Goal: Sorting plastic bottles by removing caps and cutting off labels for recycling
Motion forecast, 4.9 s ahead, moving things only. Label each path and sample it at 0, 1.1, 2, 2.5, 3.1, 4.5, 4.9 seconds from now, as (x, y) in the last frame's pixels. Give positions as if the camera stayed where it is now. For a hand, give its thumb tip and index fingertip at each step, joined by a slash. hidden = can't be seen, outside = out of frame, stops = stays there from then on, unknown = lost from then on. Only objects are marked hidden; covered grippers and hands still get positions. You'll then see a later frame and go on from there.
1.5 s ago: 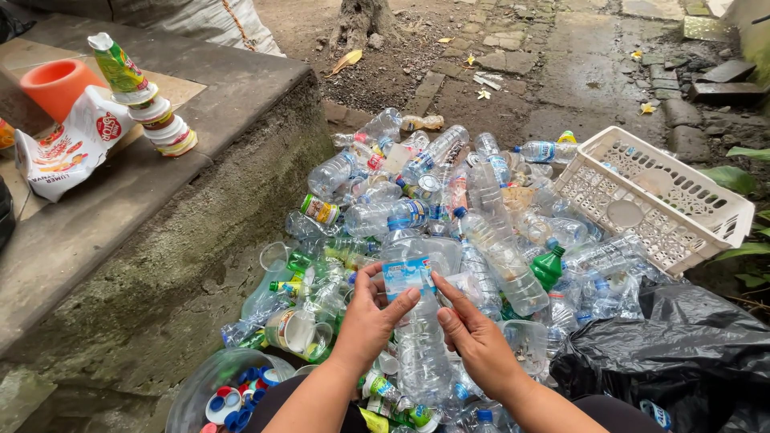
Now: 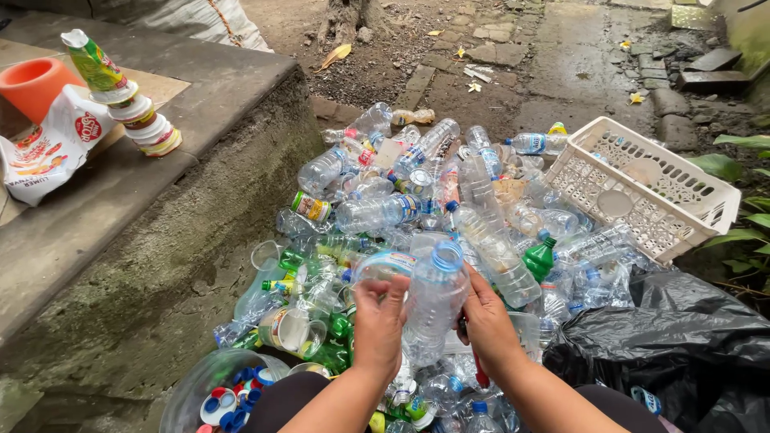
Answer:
clear plastic bottle with blue neck ring: (433, 303) (413, 317) (414, 293) (424, 300) (421, 304) outside hidden
light blue bottle label: (385, 267) (453, 304) (499, 269) (688, 400) outside hidden hidden
red utility knife: (479, 358) (486, 311) (530, 300) outside outside (409, 373) (410, 352)
left hand: (391, 285)/(389, 285) (426, 317)/(421, 280) (429, 307)/(403, 267) (439, 311)/(420, 270) (438, 314)/(419, 276) outside outside
right hand: (461, 282)/(452, 260) (450, 300)/(445, 269) (507, 268)/(514, 273) (699, 404)/(690, 402) outside (371, 373)/(355, 344) (379, 345)/(369, 325)

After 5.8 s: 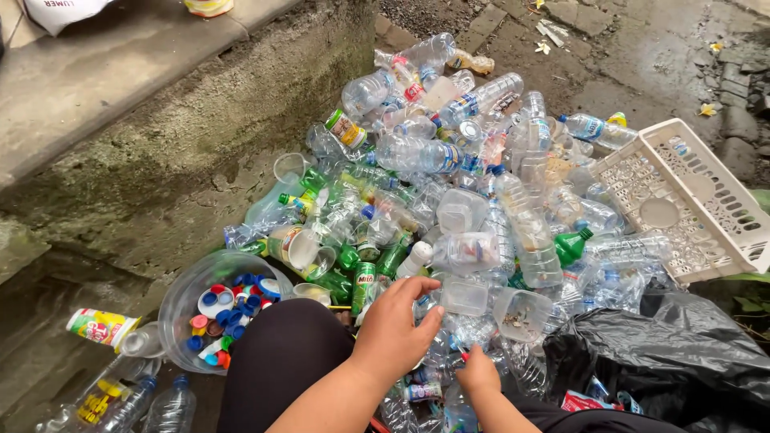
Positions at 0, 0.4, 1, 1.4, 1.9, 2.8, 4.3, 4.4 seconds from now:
red utility knife: (466, 357) (478, 331) (475, 359) (475, 318) (525, 244) (574, 280) (588, 272) (585, 273)
large clear AQUA bottle: (458, 409) (458, 409) (463, 408) (468, 392) (502, 288) (502, 206) (516, 220) (514, 223)
blue bottle cap: (472, 367) (472, 367) (467, 344) (464, 327) (483, 239) (368, 181) (379, 206) (377, 211)
blue and white AQUA label: hidden (471, 431) (464, 421) (470, 399) (485, 355) (541, 193) (538, 210) (533, 214)
left hand: (436, 315)/(435, 289) (449, 352)/(444, 330) (452, 343)/(446, 321) (450, 344)/(444, 322) (475, 267)/(489, 225) (385, 186)/(369, 165) (380, 192)/(372, 208) (382, 193)/(373, 206)
right hand: (463, 372)/(470, 360) (472, 359)/(478, 342) (467, 373)/(482, 360) (457, 333)/(470, 319) (471, 257)/(499, 211) (597, 219)/(553, 228) (607, 223)/(569, 220) (603, 224)/(567, 222)

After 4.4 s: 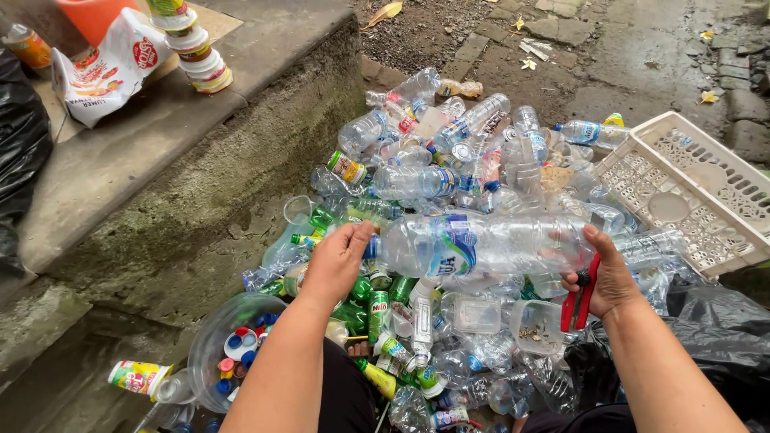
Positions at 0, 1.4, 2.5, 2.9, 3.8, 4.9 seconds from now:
red utility knife: (584, 283) (501, 287) (503, 293) (502, 297) (508, 303) (502, 313)
large clear AQUA bottle: (484, 245) (364, 285) (462, 241) (494, 236) (543, 228) (491, 236)
blue bottle cap: (369, 247) (242, 326) hidden hidden hidden hidden
blue and white AQUA label: (451, 245) (317, 291) (463, 218) (496, 225) (551, 221) (489, 204)
left hand: (370, 230)/(366, 242) (251, 322)/(240, 325) (443, 263)/(407, 211) (458, 274)/(424, 214) (461, 273)/(425, 207) (445, 255)/(408, 204)
right hand: (590, 232)/(559, 234) (498, 245)/(483, 244) (512, 242)/(486, 228) (510, 246)/(488, 222) (510, 249)/(491, 219) (490, 271)/(481, 234)

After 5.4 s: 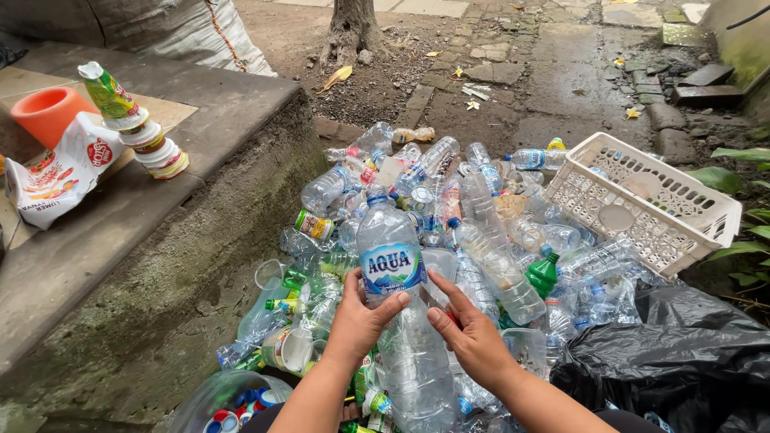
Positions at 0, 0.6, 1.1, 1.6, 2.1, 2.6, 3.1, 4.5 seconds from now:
red utility knife: (474, 349) (489, 348) (495, 332) (494, 318) (492, 313) (481, 319) (487, 316) outside
large clear AQUA bottle: (403, 310) (403, 313) (419, 315) (426, 316) (441, 305) (419, 303) (420, 317) (428, 311)
blue and white AQUA label: (391, 267) (388, 272) (401, 298) (415, 290) (441, 282) (431, 277) (451, 286) outside
left hand: (403, 299)/(371, 268) (399, 305)/(381, 268) (400, 335)/(404, 273) (416, 323)/(399, 274) (422, 310)/(413, 277) (435, 320)/(393, 265) (427, 314)/(399, 271) (418, 322)/(407, 277)
right hand: (431, 314)/(429, 274) (467, 281)/(455, 257) (484, 275)/(474, 263) (465, 286)/(460, 267) (449, 298)/(465, 267) (448, 300)/(454, 286) (460, 291)/(467, 289) outside

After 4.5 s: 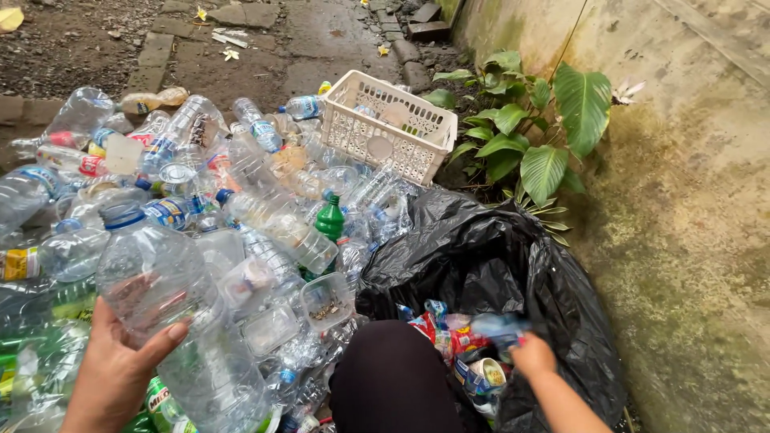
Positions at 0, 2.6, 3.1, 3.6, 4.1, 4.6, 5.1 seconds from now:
red utility knife: (520, 342) outside (264, 333) (303, 302) (307, 305) (304, 327) (345, 310)
crumpled clear bottle with dark blue ring: hidden hidden outside outside outside (304, 426) (261, 314)
right hand: (515, 349)/(523, 339) outside (214, 335)/(207, 313) (262, 291)/(260, 277) (268, 297)/(263, 286) (262, 327)/(260, 317) (298, 313)/(300, 293)

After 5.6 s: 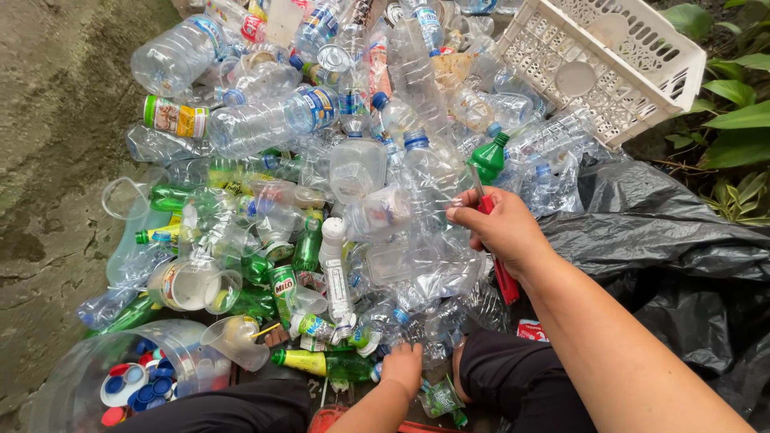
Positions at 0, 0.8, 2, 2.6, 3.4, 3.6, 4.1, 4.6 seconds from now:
red utility knife: (494, 241) (479, 223) (488, 228) (433, 235) (373, 245) (372, 253) (372, 258) (382, 263)
crumpled clear bottle with dark blue ring: (436, 219) (431, 192) (462, 198) (356, 247) (277, 251) (278, 258) (286, 256) (315, 268)
small clear bottle with light blue top: (383, 318) (383, 318) (393, 277) (280, 205) (266, 219) (263, 221) (256, 211) (289, 215)
left hand: (418, 372)/(414, 350) (394, 216)/(396, 191) (382, 272)/(371, 251) (245, 168)/(252, 149) (304, 240)/(247, 187) (292, 249)/(240, 180) (285, 214)/(236, 158) (310, 238)/(278, 181)
right hand: (453, 216)/(457, 208) (448, 183)/(451, 171) (462, 177)/(467, 173) (401, 206)/(398, 194) (328, 225)/(341, 195) (331, 232)/(338, 200) (332, 220)/(337, 190) (338, 226)/(339, 189)

